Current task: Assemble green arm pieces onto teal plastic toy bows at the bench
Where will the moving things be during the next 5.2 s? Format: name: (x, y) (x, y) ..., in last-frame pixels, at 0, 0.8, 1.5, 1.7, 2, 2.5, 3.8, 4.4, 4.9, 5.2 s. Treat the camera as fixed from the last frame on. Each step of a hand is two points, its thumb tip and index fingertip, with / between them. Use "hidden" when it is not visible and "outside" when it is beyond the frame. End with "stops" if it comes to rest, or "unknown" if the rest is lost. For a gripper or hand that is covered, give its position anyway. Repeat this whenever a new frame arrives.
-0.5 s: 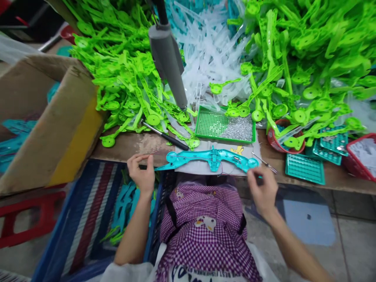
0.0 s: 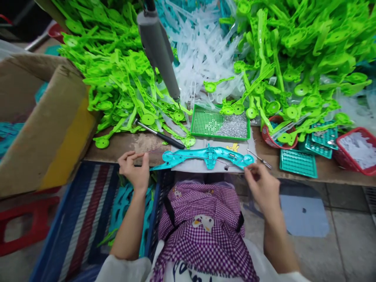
green plastic arm piece: hidden hidden hidden hidden hidden (181, 115) (149, 155) (150, 156) (143, 155) (139, 150)
left hand: (147, 153)/(143, 155) (140, 158)/(138, 158) (144, 151)/(151, 148) (146, 151)/(151, 146) (151, 122)/(145, 112) (183, 120)/(178, 109) (158, 183)/(158, 179) (153, 173)/(155, 173) (146, 165)/(145, 158) (197, 132)/(200, 128)
right hand: (243, 168)/(244, 167) (263, 169)/(267, 171) (191, 163)/(184, 152) (195, 160)/(189, 150) (190, 161)/(185, 149) (191, 162)/(185, 158) (165, 153)/(167, 154) (167, 156)/(167, 155) (219, 143)/(219, 138) (223, 140)/(222, 140)

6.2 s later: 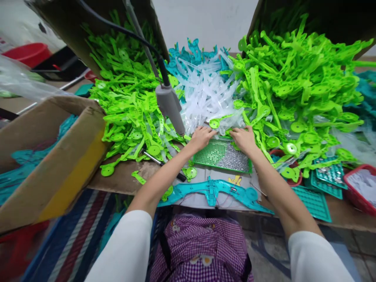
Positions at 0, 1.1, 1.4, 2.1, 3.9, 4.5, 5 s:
green perforated screw tray: (222, 156) (227, 154) (223, 154) (223, 155) (228, 155) (234, 150) (236, 152)
left hand: (211, 136)/(215, 135) (204, 150)/(206, 145) (207, 142)/(211, 142) (198, 150)/(197, 140) (198, 157)/(197, 139) (203, 147)/(203, 139) (205, 148)/(206, 142)
right hand: (233, 135)/(230, 136) (250, 140)/(242, 133) (240, 157)/(237, 153) (246, 150)/(243, 145) (260, 148)/(253, 148) (265, 141)/(258, 142) (265, 141)/(265, 135)

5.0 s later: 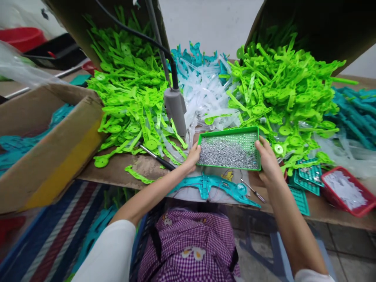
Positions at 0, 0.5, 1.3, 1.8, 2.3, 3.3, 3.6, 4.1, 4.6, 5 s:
green perforated screw tray: (229, 149) (230, 148) (229, 192) (227, 185) (221, 159) (217, 153) stops
left hand: (201, 144)/(202, 139) (203, 147)/(204, 144) (214, 156)/(216, 153) (234, 145)/(233, 146) (187, 162)/(191, 157) (204, 194)/(207, 183) (191, 184)/(194, 178) (184, 150)/(188, 147) (183, 144)/(187, 139) (177, 163)/(182, 159)
right hand: (256, 138)/(256, 134) (256, 138)/(254, 134) (239, 178)/(234, 172) (242, 192)/(242, 177) (224, 173)/(227, 173) (222, 165)/(222, 171) (229, 180)/(229, 181) (204, 174)/(204, 173) (203, 171)/(203, 172) (203, 173)/(202, 169)

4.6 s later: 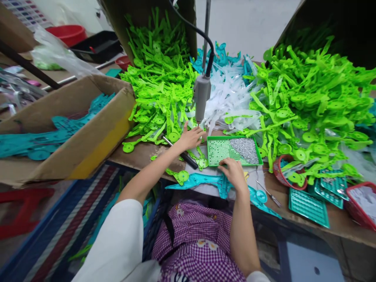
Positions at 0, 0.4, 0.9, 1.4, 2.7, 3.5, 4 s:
green plastic arm piece: (170, 171) (170, 171) (170, 171) (170, 171) (162, 170) (159, 168) (158, 167)
left hand: (203, 140)/(208, 136) (199, 157)/(203, 153) (195, 196)/(194, 194) (173, 186)/(174, 186) (179, 175)/(180, 176) (172, 189)/(174, 188) (164, 175)/(165, 166)
right hand: (221, 167)/(221, 169) (221, 170)/(221, 166) (219, 198)/(220, 188) (206, 188)/(202, 181) (193, 175)/(193, 177) (172, 188)/(176, 188) (172, 172)/(172, 175)

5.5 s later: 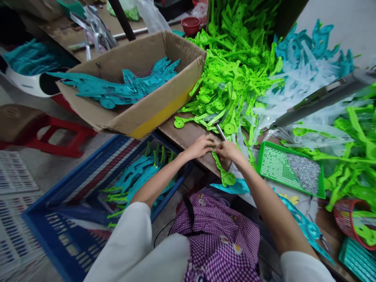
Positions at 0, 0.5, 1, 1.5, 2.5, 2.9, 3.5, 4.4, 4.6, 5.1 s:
green plastic arm piece: (219, 164) (219, 163) (216, 156) (219, 162) stops
right hand: (214, 150)/(217, 154) (217, 149)/(219, 151) (212, 158)/(212, 159) (223, 162)/(221, 165) (221, 166)/(224, 168) (220, 166)/(224, 167) (218, 161)/(222, 163) (218, 160)/(220, 162) (222, 164)/(222, 164) (227, 179)/(222, 175)

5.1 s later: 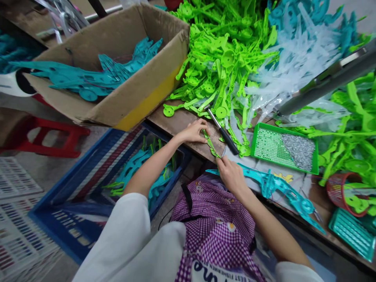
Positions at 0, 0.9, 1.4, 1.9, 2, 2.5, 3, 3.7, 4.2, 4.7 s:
left hand: (207, 143)/(209, 136) (221, 158)/(222, 156) (220, 157)/(220, 157) (219, 156)/(234, 159) (218, 156)/(239, 162) (216, 158)/(237, 169) (216, 157)/(236, 169) (218, 156)/(240, 165) (220, 158)/(217, 136) (216, 156)/(216, 142)
right hand: (220, 164)/(217, 161) (226, 158)/(224, 155) (234, 163)/(231, 162) (241, 172)/(234, 168) (241, 171)/(234, 167) (244, 167)/(241, 162) (254, 168)/(253, 163) (258, 170)/(256, 166) (240, 137)/(236, 135) (221, 163)/(216, 155)

